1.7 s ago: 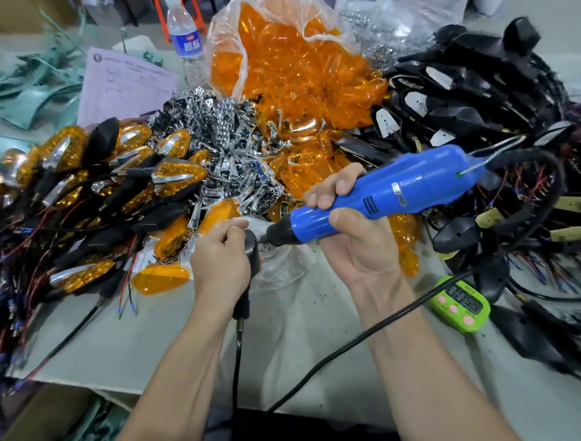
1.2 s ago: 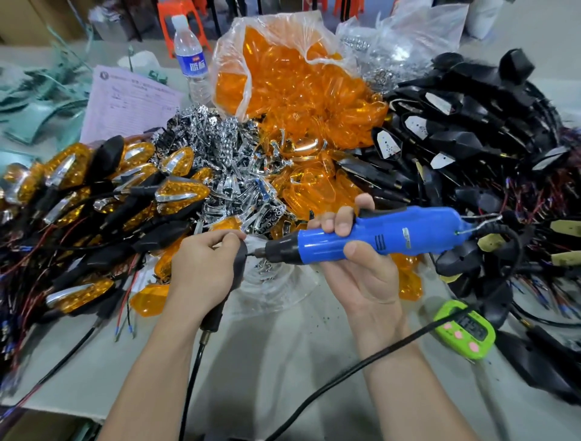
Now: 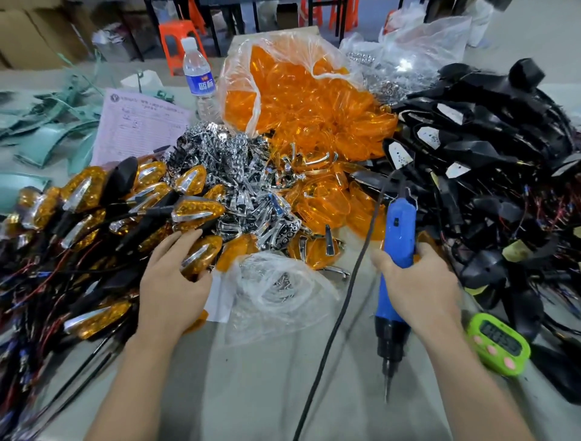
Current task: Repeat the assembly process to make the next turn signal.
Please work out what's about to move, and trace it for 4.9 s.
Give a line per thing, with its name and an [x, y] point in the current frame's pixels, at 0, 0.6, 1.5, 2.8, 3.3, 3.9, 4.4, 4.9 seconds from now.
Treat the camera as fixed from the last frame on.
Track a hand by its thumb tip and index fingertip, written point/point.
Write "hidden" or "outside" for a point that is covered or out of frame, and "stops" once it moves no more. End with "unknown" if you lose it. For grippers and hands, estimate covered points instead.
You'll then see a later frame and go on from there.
blue electric screwdriver: [393, 286] [383, 227] stops
amber lens: [313, 249] [310, 251] [327, 231] [332, 234] [325, 234] [322, 247] [318, 246] [312, 248]
chrome trim strip: hidden hidden hidden [366, 240] [341, 239] [337, 250] [333, 252] [327, 266]
left hand: [203, 274]/[198, 231] [267, 251]/[274, 228] [303, 227]/[303, 201] [332, 245]/[344, 223] [331, 251]/[342, 234] [330, 260]/[338, 239] [327, 259]/[335, 242] [327, 251]/[327, 248]
right hand: [377, 248]/[398, 258] [327, 254]/[322, 234] [340, 215]/[330, 211] [367, 242]/[363, 216] [341, 253]/[350, 235] [334, 264]/[338, 247] [333, 265]/[333, 264] [324, 278]/[324, 267]

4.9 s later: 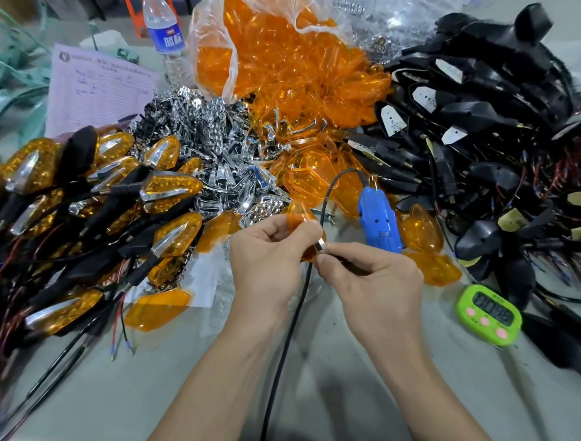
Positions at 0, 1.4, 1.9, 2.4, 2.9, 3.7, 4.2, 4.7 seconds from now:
amber lens: [302, 225] [315, 223] [314, 214] [322, 208] [352, 259] [346, 269] stops
chrome trim strip: [320, 244] [328, 214] [329, 213] [329, 212] hidden hidden hidden hidden
black housing with cable: hidden hidden hidden hidden [378, 142] [370, 147] [332, 112] [309, 188]
left hand: [319, 227]/[319, 225] [321, 209]/[334, 203] [332, 214]/[331, 200] [321, 203]/[322, 203] [342, 224]/[342, 217] [352, 204]/[359, 196] [326, 131]/[329, 113] [312, 199]/[319, 165]
right hand: [317, 257]/[317, 246] [331, 225]/[324, 206] [325, 228]/[317, 208] [338, 226]/[324, 220] [363, 280]/[358, 270] [384, 165]/[383, 149] [358, 123]/[340, 115] [327, 213]/[320, 228]

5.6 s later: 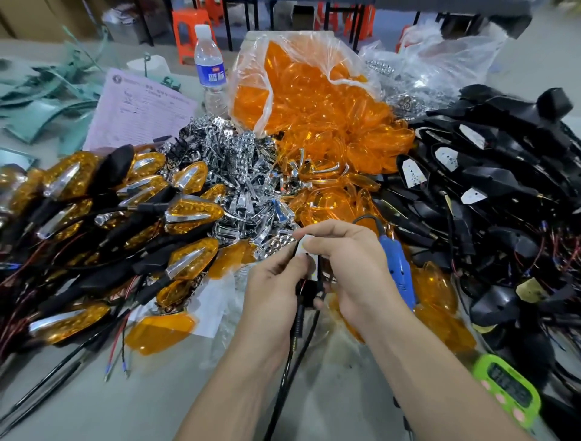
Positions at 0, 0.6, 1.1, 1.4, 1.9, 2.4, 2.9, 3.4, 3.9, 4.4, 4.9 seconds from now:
black housing with cable: [309, 264] [234, 245] [269, 243] [292, 246] [320, 252] [333, 277] [340, 270] [351, 271] [347, 269] [356, 271] [344, 258]
chrome reflector with holes: [273, 246] [278, 247] [316, 209] [339, 213] [331, 282] [335, 273] [338, 266] [348, 267] [344, 264] [353, 267] [342, 253]
left hand: [307, 253]/[326, 245] [236, 235]/[247, 238] [271, 234]/[285, 237] [294, 239]/[308, 232] [324, 250]/[344, 247] [361, 254]/[360, 244] [345, 294]/[373, 236] [359, 286]/[372, 245] [354, 274]/[367, 260] [368, 287]/[380, 259] [352, 256]/[374, 241]
right hand: [304, 246]/[297, 240] [287, 249]/[272, 236] [315, 211]/[308, 217] [344, 229]/[356, 212] [330, 266]/[337, 254] [343, 252]/[340, 242] [342, 253]/[347, 236] [354, 248]/[352, 237] [354, 242]/[355, 236] [363, 240]/[351, 242] [359, 242]/[347, 230]

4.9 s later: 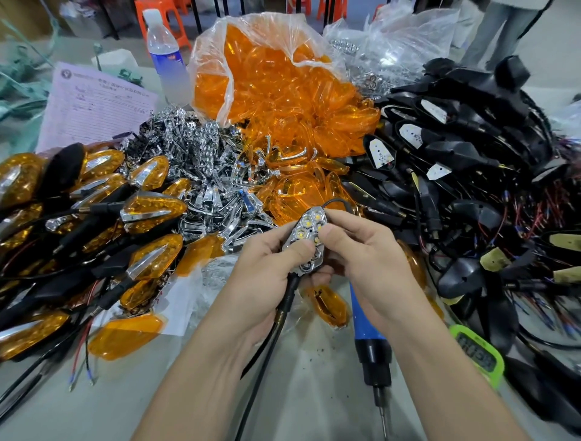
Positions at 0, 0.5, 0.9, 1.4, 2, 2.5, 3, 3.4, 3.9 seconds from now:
amber lens: [330, 306] [330, 306] [330, 306] [315, 295] [316, 236] [325, 250] [306, 248] [318, 250] [303, 245]
chrome trim strip: hidden hidden hidden hidden [322, 239] [330, 249] [322, 260] [330, 260] [321, 275]
black housing with cable: [303, 244] [306, 244] [295, 226] [253, 234] [278, 247] [291, 249] [292, 256] [305, 251] [307, 260]
chrome reflector with holes: [306, 239] [309, 239] [302, 219] [253, 227] [278, 240] [292, 244] [294, 239] hidden hidden
left hand: [315, 241]/[332, 224] [321, 242]/[341, 226] [300, 226]/[324, 211] [258, 231]/[258, 210] [284, 244]/[286, 222] [298, 249]/[300, 216] [304, 248]/[307, 217] [307, 255]/[311, 219] [309, 244]/[317, 221]
right hand: [321, 227]/[306, 215] [324, 215]/[310, 206] [324, 229]/[309, 214] [310, 307]/[322, 310] [327, 240]/[321, 229] [312, 255]/[314, 230] [297, 280]/[316, 233] [299, 274]/[325, 231] [290, 278]/[312, 232]

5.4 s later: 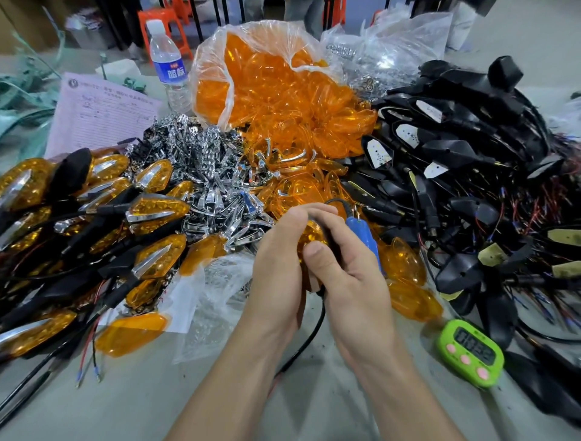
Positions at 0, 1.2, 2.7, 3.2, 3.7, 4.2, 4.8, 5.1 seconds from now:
amber lens: [312, 239] [344, 231] [345, 247] [326, 264] [315, 284] [298, 263] [281, 259] [279, 259]
chrome trim strip: hidden [350, 239] hidden [323, 263] [314, 256] [305, 272] hidden hidden
black housing with cable: [317, 250] [330, 236] [324, 234] [320, 251] [313, 252] [299, 247] [291, 246] [290, 246]
left hand: [305, 215]/[338, 219] [347, 255]/[340, 231] [341, 243]/[354, 234] [338, 274]/[357, 238] [339, 263]/[348, 258] [314, 286]/[312, 220] [308, 259]/[306, 220] [312, 263]/[310, 225]
right hand: [305, 245]/[295, 210] [365, 228]/[339, 211] [318, 264]/[314, 227] [325, 298]/[312, 238] [297, 286]/[300, 264] [308, 279]/[298, 216] [301, 280]/[299, 227] [297, 278]/[304, 230]

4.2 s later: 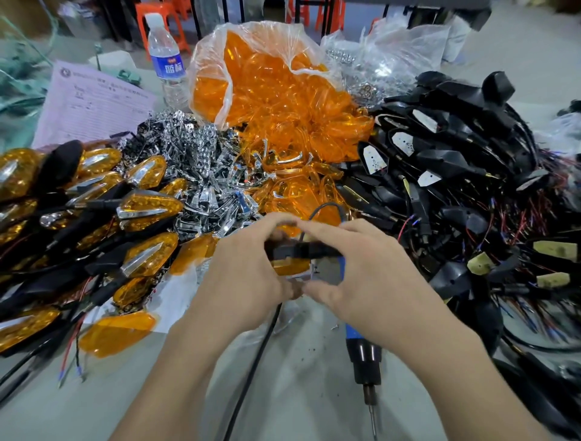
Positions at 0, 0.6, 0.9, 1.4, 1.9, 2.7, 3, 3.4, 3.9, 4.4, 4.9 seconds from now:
amber lens: [290, 266] [274, 262] [272, 262] [237, 249] [239, 258] [279, 261] [287, 253] [288, 269] [285, 264] [273, 284] [289, 236]
chrome trim strip: [298, 275] hidden hidden hidden hidden hidden hidden [287, 276] [280, 282] [279, 297] hidden
black housing with cable: [292, 250] [285, 249] [284, 249] [253, 238] [255, 250] [296, 251] [310, 258] [305, 265] [288, 268] [282, 289] [295, 254]
left hand: [305, 290]/[307, 224] [302, 263]/[301, 224] [305, 267]/[304, 229] [244, 233]/[244, 209] [253, 231]/[254, 213] [281, 243]/[294, 219] [307, 261]/[308, 232] [291, 238]/[323, 234] [293, 229]/[303, 242] [289, 243]/[308, 234] [286, 246]/[290, 210]
right hand: [300, 283]/[293, 219] [294, 284]/[294, 231] [290, 282]/[299, 234] [244, 284]/[258, 227] [266, 287]/[263, 247] [279, 280]/[283, 223] [273, 277]/[273, 245] [260, 279]/[260, 241] [264, 271]/[252, 235] [262, 244]/[252, 258] [290, 227]/[277, 238]

